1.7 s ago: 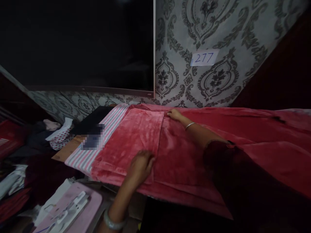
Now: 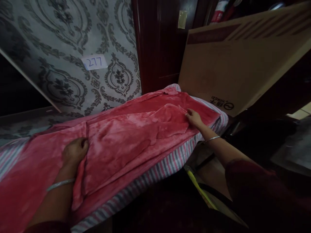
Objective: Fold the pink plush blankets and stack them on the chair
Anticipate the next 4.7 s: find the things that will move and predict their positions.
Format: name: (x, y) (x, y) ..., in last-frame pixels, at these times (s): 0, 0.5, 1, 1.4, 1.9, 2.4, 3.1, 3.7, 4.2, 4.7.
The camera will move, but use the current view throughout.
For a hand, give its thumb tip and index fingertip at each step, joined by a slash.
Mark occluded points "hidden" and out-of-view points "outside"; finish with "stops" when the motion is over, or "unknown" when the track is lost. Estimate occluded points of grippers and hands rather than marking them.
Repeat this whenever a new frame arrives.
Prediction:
pink plush blanket: (114, 148) (121, 140) (121, 138) (121, 137) (126, 132) (126, 131) (129, 128) (136, 124) (144, 124) (146, 129)
left hand: (86, 141)/(87, 141) (129, 128)/(129, 125) (156, 144)/(156, 142) (148, 144)/(149, 148) (145, 143)/(147, 146) (147, 147)/(149, 149) unknown
right hand: (185, 114)/(185, 109) (187, 106)/(185, 104) (190, 105)/(187, 102) (191, 116)/(188, 113) (195, 111)/(192, 105) (194, 119)/(193, 117) (189, 118)/(191, 118) stops

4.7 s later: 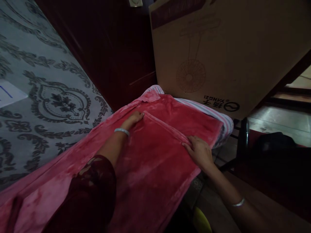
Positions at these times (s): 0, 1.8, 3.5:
pink plush blanket: (121, 178) (106, 191) (141, 174)
left hand: (144, 114)/(143, 117) (113, 132)/(114, 136) (143, 111)/(142, 115)
right hand: (183, 142)/(184, 140) (182, 138)/(184, 139) (194, 138)/(202, 141)

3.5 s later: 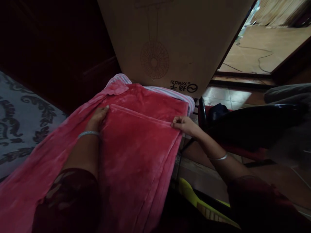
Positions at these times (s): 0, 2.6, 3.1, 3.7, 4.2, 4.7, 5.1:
pink plush blanket: (124, 178) (94, 219) outside outside outside outside outside
left hand: (110, 108)/(111, 113) outside outside outside outside (144, 189)/(146, 176) (158, 180)/(159, 163)
right hand: (169, 124)/(175, 125) (129, 113)/(136, 114) (156, 122)/(162, 122) (158, 126)/(161, 121) (157, 127)/(163, 126) stops

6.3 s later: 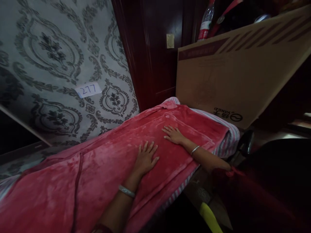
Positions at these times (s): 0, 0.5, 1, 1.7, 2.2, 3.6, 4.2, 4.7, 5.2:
pink plush blanket: (119, 168) (124, 165) (129, 163) (131, 161) (126, 166) (127, 160) (126, 162) (123, 168) (120, 178)
left hand: (158, 157)/(157, 147) (127, 139)/(125, 134) (124, 143)/(122, 138) (124, 144)/(122, 138) (126, 141)/(122, 137) (127, 138)/(123, 135) (127, 138)/(123, 135) (127, 139)/(122, 136) (145, 177)/(144, 162)
right hand: (163, 137)/(160, 130) (173, 114)/(172, 116) (166, 115)/(168, 114) (169, 115)/(171, 117) (174, 117)/(178, 118) (203, 132)/(207, 136) (205, 135)/(204, 133) (191, 140)/(190, 132) (193, 141)/(192, 133)

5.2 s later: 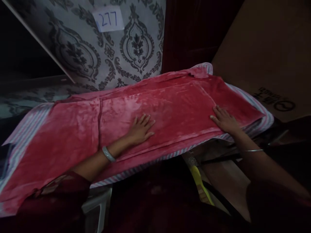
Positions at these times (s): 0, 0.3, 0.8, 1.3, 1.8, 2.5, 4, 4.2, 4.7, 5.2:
pink plush blanket: (130, 126) (130, 124) (131, 124) (128, 129) (131, 132) (128, 127) (130, 119) (129, 118) (130, 117) (129, 115)
left hand: (153, 131)/(154, 119) (155, 136)/(156, 124) (143, 138)/(146, 124) (114, 118)/(112, 109) (115, 118)/(112, 110) (113, 117)/(111, 110) (147, 139)/(153, 130) stops
right hand: (209, 116)/(211, 107) (210, 115)/(212, 108) (204, 111)/(205, 105) (143, 109)/(142, 102) (144, 111)/(143, 104) (156, 143)/(151, 130) (195, 121)/(186, 116) (198, 110)/(199, 101) (200, 112)/(200, 105) (192, 121)/(193, 112)

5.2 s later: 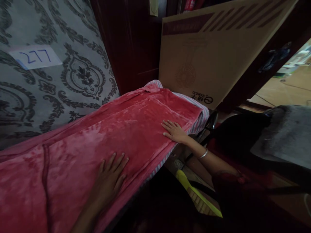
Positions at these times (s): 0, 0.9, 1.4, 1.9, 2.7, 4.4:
pink plush blanket: (95, 154) (99, 165) (92, 173) (97, 172) (98, 168) (108, 150)
left hand: (123, 172)/(128, 159) (131, 177)/(130, 160) (65, 209)/(59, 189) (61, 220)/(55, 202) (49, 215)/(44, 197) (108, 130)/(105, 124)
right hand: (161, 134)/(159, 125) (157, 140)/(153, 132) (102, 177)/(91, 164) (101, 209)/(89, 195) (125, 150)/(119, 141) (151, 100)/(153, 101)

